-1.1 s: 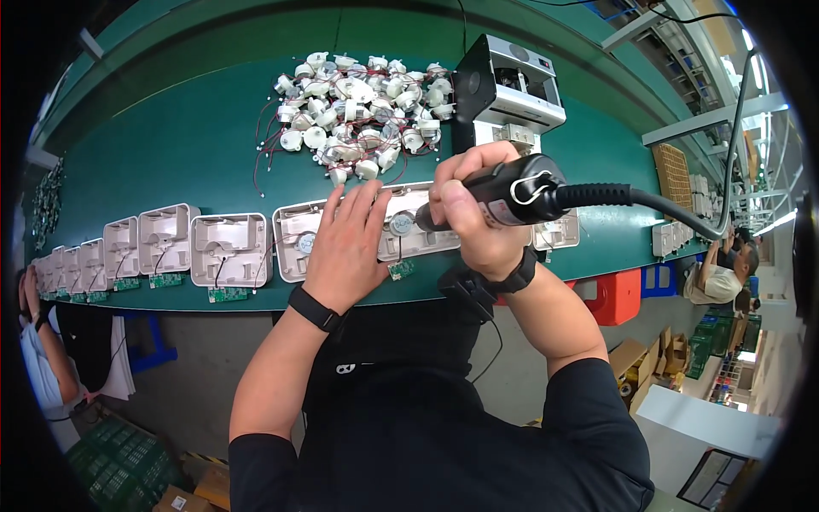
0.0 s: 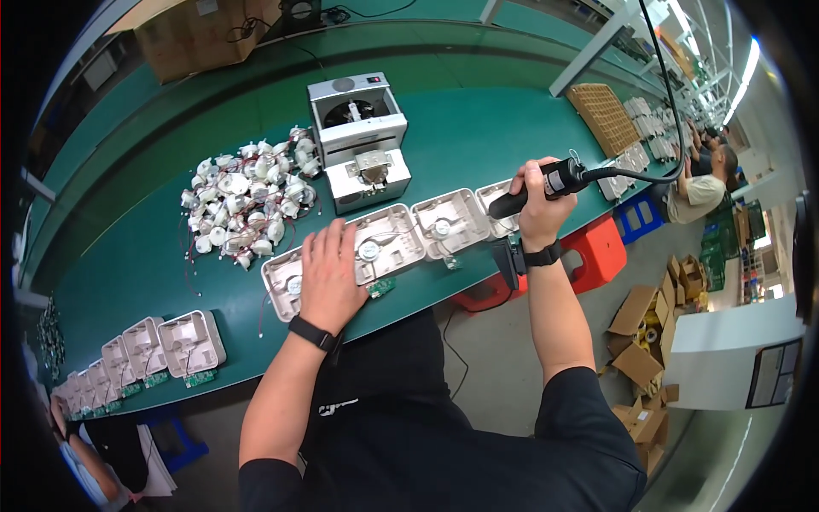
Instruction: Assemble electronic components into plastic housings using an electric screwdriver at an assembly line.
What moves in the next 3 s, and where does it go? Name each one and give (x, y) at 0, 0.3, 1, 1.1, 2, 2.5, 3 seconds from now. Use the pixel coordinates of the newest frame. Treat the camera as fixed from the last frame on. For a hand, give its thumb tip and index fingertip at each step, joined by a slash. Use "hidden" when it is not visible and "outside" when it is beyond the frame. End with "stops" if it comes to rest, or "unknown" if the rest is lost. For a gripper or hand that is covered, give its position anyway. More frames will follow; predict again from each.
black electric screwdriver: (540, 187) (540, 167) (381, 202) (354, 231) (434, 123) (339, 214) (289, 247)
white plastic housing with motor: (297, 278) (315, 270) stops
left hand: (356, 280)/(352, 226) (337, 291)/(319, 244) (308, 285)/(275, 256) (311, 283)/(278, 251) (320, 287)/(281, 250) stops
right hand: (532, 164)/(533, 165) (525, 131)/(524, 134) (354, 185)/(360, 166) (323, 223)/(328, 198) (395, 103)/(399, 99) (308, 205)/(317, 181) (259, 262)/(260, 236)

